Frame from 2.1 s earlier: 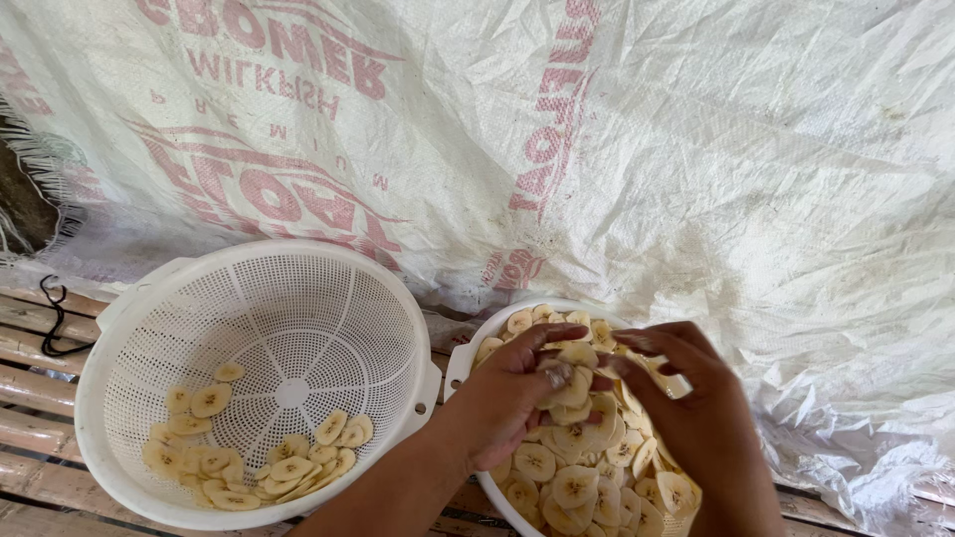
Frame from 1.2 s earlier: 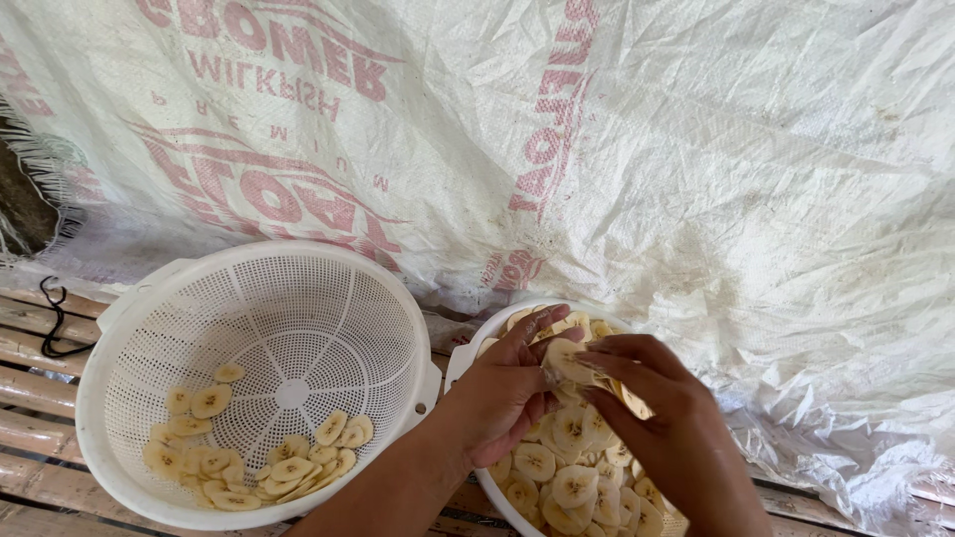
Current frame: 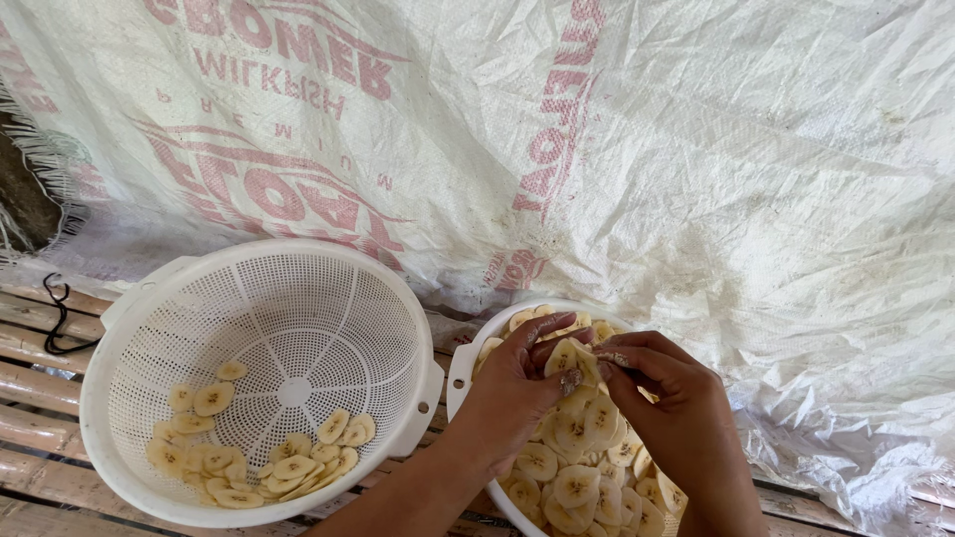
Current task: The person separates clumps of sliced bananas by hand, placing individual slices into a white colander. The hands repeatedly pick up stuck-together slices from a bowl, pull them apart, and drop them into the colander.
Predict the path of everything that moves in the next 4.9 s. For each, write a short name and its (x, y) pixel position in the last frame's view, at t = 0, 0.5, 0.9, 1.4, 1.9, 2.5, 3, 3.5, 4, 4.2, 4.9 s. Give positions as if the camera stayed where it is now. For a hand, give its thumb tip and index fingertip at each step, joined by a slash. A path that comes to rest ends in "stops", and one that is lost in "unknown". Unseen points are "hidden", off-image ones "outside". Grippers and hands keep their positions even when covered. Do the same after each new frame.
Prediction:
small clump of banana slices: (571, 365) (567, 367) (559, 371) (526, 356) (571, 358) (581, 373) (583, 371) (554, 367) (551, 357) (565, 364) hidden
left hand: (578, 375)/(578, 320) (576, 377)/(575, 330) (564, 375)/(571, 337) (541, 339)/(539, 321) (565, 367)/(567, 315) (564, 383)/(567, 306) (581, 385)/(567, 316) (574, 368)/(555, 295) (522, 318)/(529, 275) (538, 346)/(535, 279) (391, 310)/(395, 285)
right hand: (609, 373)/(601, 355) (613, 369)/(613, 349) (606, 375)/(604, 353) (690, 346)/(687, 312) (581, 386)/(578, 349) (634, 369)/(636, 349) (603, 373)/(600, 343) (683, 340)/(685, 321) (673, 340)/(672, 323) (595, 386)/(597, 363) (657, 339)/(667, 313)

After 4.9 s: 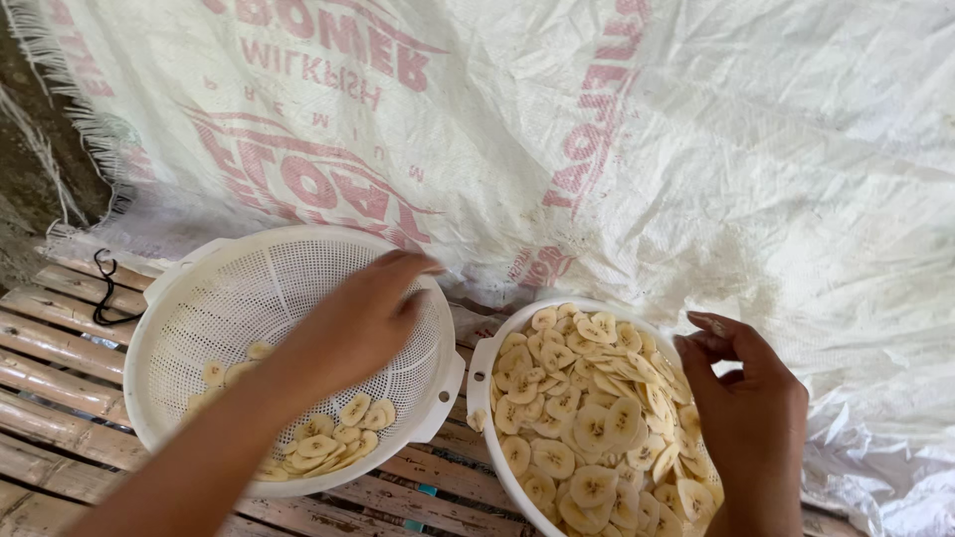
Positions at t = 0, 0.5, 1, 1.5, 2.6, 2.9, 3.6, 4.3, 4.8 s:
large white plastic colander: (289, 359) (279, 358) (276, 375) (280, 398) (301, 354) stops
handful of banana slices: hidden hidden hidden hidden (362, 411) (375, 351) (542, 309) (523, 315) (580, 358)
left hand: (421, 301)/(426, 278) (255, 382)/(260, 361) (267, 417)/(244, 377) (338, 473)/(324, 407) (366, 427)/(392, 397) (386, 353)/(397, 338) (558, 316)/(561, 303) (492, 288)/(537, 284) (594, 362)/(607, 355)
right hand: (687, 344)/(700, 318) (441, 462)/(425, 410) (436, 489)/(421, 467) (411, 534)/(397, 507) (462, 459)/(447, 432) (559, 403)/(550, 377) (587, 371)/(595, 331) (569, 402)/(561, 386) (634, 374)/(636, 378)

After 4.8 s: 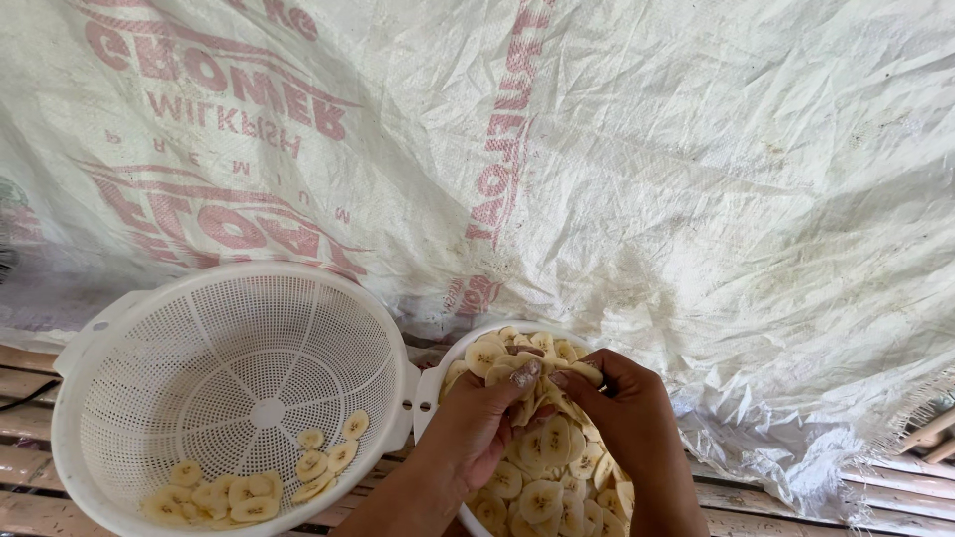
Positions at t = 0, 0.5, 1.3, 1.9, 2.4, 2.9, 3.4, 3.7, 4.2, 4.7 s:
handful of banana slices: (515, 370) (505, 376) (507, 377) (503, 369) (512, 375) (513, 379) (542, 413) (530, 390) (513, 367) (525, 395)
left hand: (526, 371)/(538, 364) (512, 360)/(521, 362) (509, 362)/(538, 367) (498, 346)/(526, 353) (509, 362)/(532, 359) (514, 366)/(546, 352) (563, 428)/(582, 407) (537, 380)/(550, 371) (510, 360)/(516, 354) (534, 386)/(545, 372)
right hand: (562, 378)/(565, 381) (605, 368)/(602, 343) (620, 368)/(610, 348) (609, 377)/(606, 362) (577, 382)/(576, 360) (563, 387)/(559, 374) (551, 398)/(542, 377) (579, 378)/(587, 376) (616, 363)/(609, 346) (560, 380)/(555, 351)

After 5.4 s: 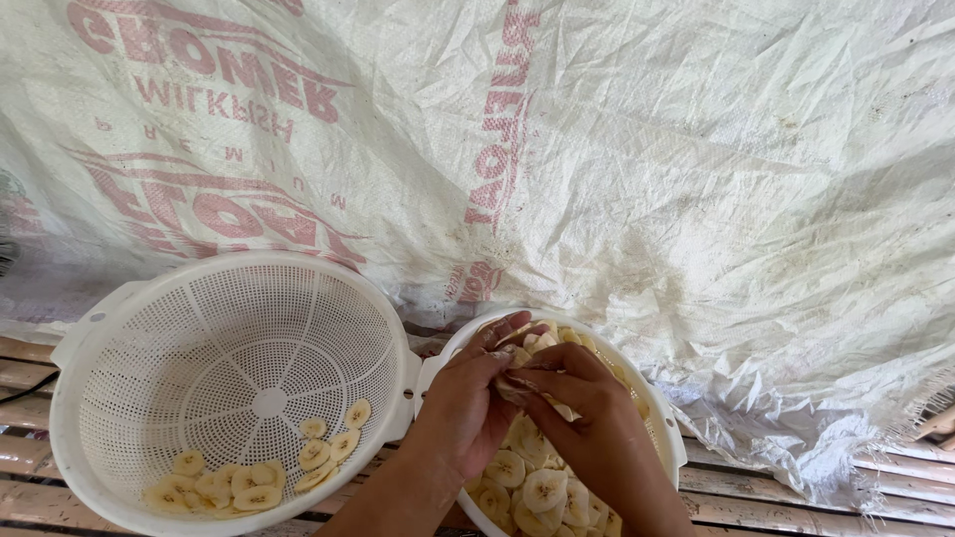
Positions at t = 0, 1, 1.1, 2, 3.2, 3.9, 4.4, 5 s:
handful of banana slices: (516, 368) (513, 364) (514, 363) (526, 359) (530, 371) (530, 375) (547, 372) (544, 367)
left hand: (503, 353)/(528, 316) (481, 330)/(505, 306) (490, 337)/(512, 306) (493, 339)/(507, 307) (532, 359)/(535, 326) (528, 355)/(544, 346) (538, 373)/(556, 362) (534, 367)/(550, 347)
right hand: (522, 401)/(512, 371) (528, 404)/(524, 359) (520, 398)/(518, 365) (529, 395)/(527, 353) (571, 370)/(570, 352) (577, 368)/(567, 350) (563, 373)/(556, 346) (557, 376)/(570, 354)

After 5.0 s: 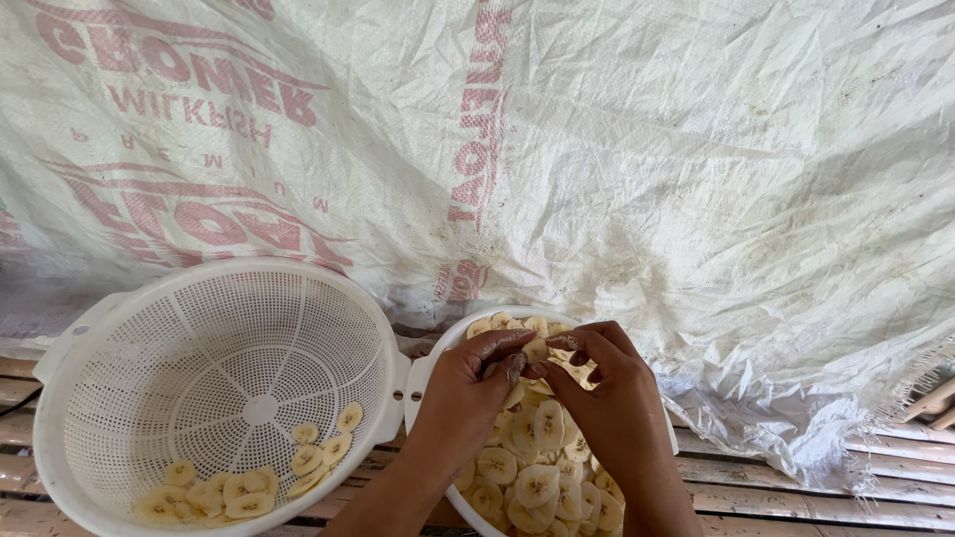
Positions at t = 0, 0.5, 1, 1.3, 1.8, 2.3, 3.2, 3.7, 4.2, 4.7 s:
handful of banana slices: (528, 361) (520, 370) (506, 376) (517, 368) (513, 368) (537, 355) (528, 354) (506, 355) (517, 345) (529, 337)
left hand: (518, 361)/(535, 340) (519, 356)/(532, 343) (493, 337)/(523, 330) (504, 373)/(514, 315) (511, 372)/(509, 306) (522, 368)/(531, 346) (522, 363)/(529, 346) (498, 350)/(507, 318) (498, 361)/(500, 308) (517, 347)/(532, 330)
right hand: (542, 369)/(554, 346) (609, 335)/(623, 322) (582, 346)/(575, 331) (540, 382)/(535, 351) (583, 344)/(572, 322) (557, 363)/(562, 346) (554, 354)/(555, 315) (520, 381)/(521, 337) (552, 355)/(547, 339) (541, 360)/(543, 327)

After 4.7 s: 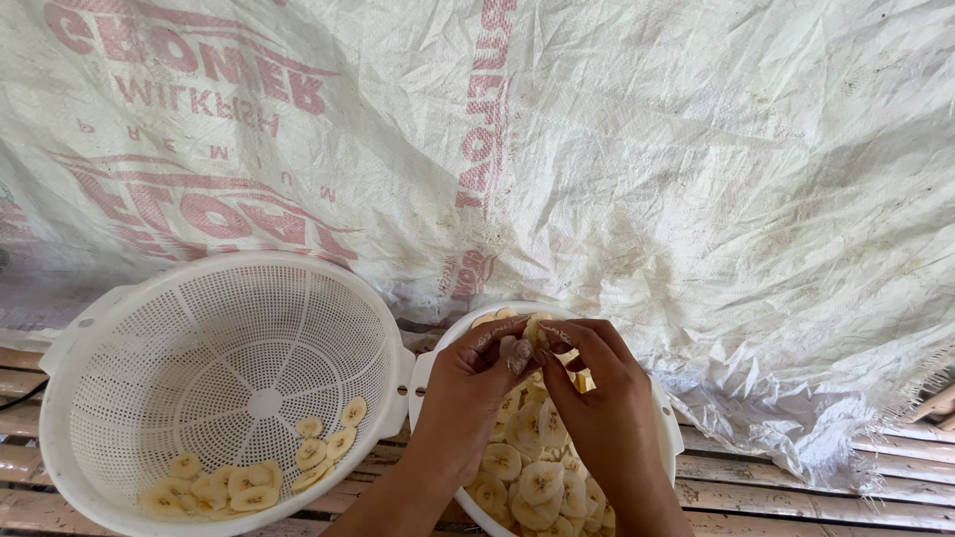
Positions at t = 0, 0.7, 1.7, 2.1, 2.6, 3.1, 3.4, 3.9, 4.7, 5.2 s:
large white plastic colander: (224, 395) (224, 395) (224, 395) (224, 395) (224, 395) (224, 395) (224, 395) (224, 395) (189, 447) (187, 439)
handful of banana slices: (534, 336) (535, 341) (514, 331) (543, 348) (547, 337) (553, 339) (518, 337) hidden hidden hidden
left hand: (522, 346)/(537, 329) (518, 344)/(530, 325) (498, 329)/(508, 316) (539, 364)/(543, 333) (540, 360)/(539, 330) (536, 358)/(544, 337) (505, 335)/(504, 325) (503, 351)/(502, 301) (329, 518)/(315, 488) (244, 516)/(194, 462)
right hand: (546, 359)/(548, 325) (575, 338)/(573, 320) (570, 347)/(577, 321) (558, 345)/(558, 339) (564, 348)/(558, 346) (573, 346)/(564, 346) (600, 334)/(592, 336) (582, 337)/(585, 332) (438, 440)/(419, 390) (361, 500)/(345, 469)

